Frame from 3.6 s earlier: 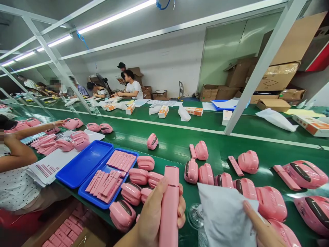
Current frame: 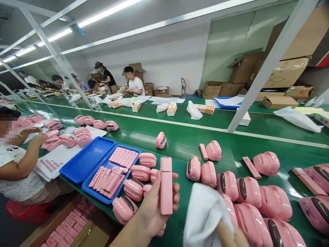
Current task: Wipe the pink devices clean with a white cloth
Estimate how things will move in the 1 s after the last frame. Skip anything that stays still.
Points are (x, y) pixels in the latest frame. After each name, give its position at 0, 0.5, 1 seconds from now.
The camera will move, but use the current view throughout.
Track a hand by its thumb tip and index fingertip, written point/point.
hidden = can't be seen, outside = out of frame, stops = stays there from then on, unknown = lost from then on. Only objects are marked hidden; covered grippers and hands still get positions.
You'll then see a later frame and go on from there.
pink stick-shaped device: (166, 185) (153, 176) (142, 168)
left hand: (160, 171)/(175, 177) (164, 177)/(174, 184) (142, 159)/(150, 162)

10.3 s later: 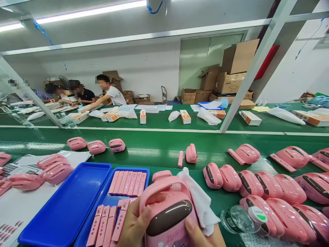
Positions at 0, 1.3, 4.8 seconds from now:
white cloth: (199, 199) (189, 205) (250, 210)
pink speaker with handle: (169, 216) (160, 212) (177, 223)
left hand: (153, 201)/(163, 195) (158, 184)/(165, 175) (167, 223)/(174, 209)
right hand: (190, 207)/(183, 190) (184, 218)/(179, 192) (251, 211)/(258, 206)

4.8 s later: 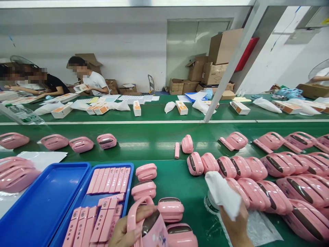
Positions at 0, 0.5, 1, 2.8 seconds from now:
white cloth: (224, 193) (248, 200) (173, 233) hidden
pink speaker with handle: (149, 226) (154, 230) (136, 245) (151, 225)
left hand: (141, 225)/(151, 206) (138, 215)/(156, 196) (132, 236)/(149, 197) (133, 196)/(146, 187)
right hand: (225, 195)/(231, 189) (242, 194)/(247, 203) (165, 240)/(165, 218) unknown

